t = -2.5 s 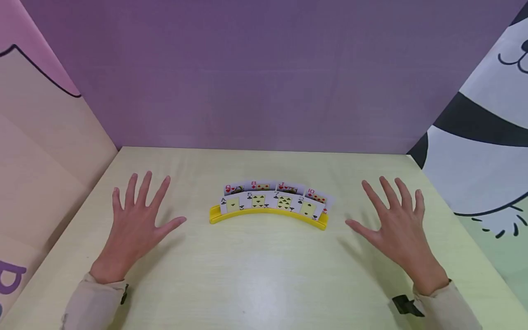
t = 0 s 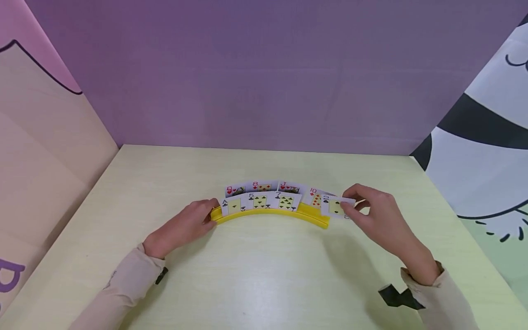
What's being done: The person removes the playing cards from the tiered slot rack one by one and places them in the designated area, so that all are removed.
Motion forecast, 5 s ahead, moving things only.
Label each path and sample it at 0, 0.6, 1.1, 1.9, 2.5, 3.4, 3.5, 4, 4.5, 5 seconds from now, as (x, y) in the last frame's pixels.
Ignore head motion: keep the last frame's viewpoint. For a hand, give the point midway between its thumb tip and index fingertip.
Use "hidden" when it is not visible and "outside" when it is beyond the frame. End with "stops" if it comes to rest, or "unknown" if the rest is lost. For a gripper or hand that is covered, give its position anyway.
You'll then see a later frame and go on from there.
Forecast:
two of spades card: (337, 207) (362, 182) (360, 168) (342, 174) (335, 183) (335, 184) (336, 184) (334, 180) (334, 180) hidden
right hand: (349, 202) (380, 173) (374, 159) (353, 169) (346, 183) (343, 185) (343, 184) (341, 175) (329, 170) (315, 179)

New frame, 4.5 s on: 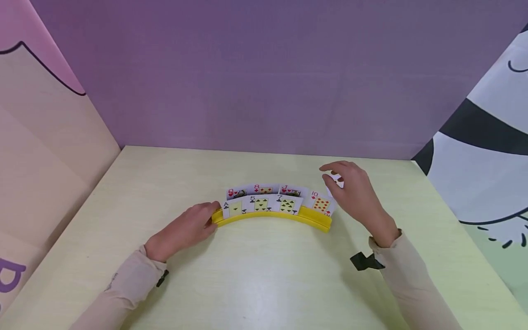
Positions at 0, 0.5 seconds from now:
right hand: (331, 174) (316, 183)

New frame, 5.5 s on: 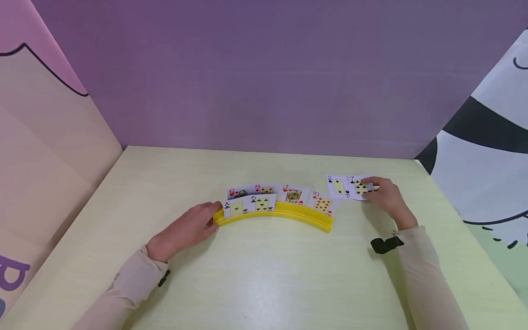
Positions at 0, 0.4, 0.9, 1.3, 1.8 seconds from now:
right hand: (369, 187) (369, 189) (367, 189) (366, 189) (362, 179)

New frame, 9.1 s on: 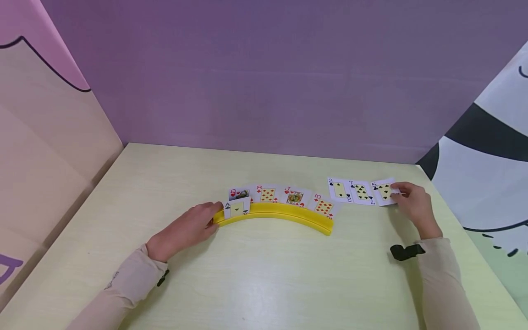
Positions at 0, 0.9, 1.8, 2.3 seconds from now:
right hand: (396, 189) (388, 194) (390, 186) (379, 177)

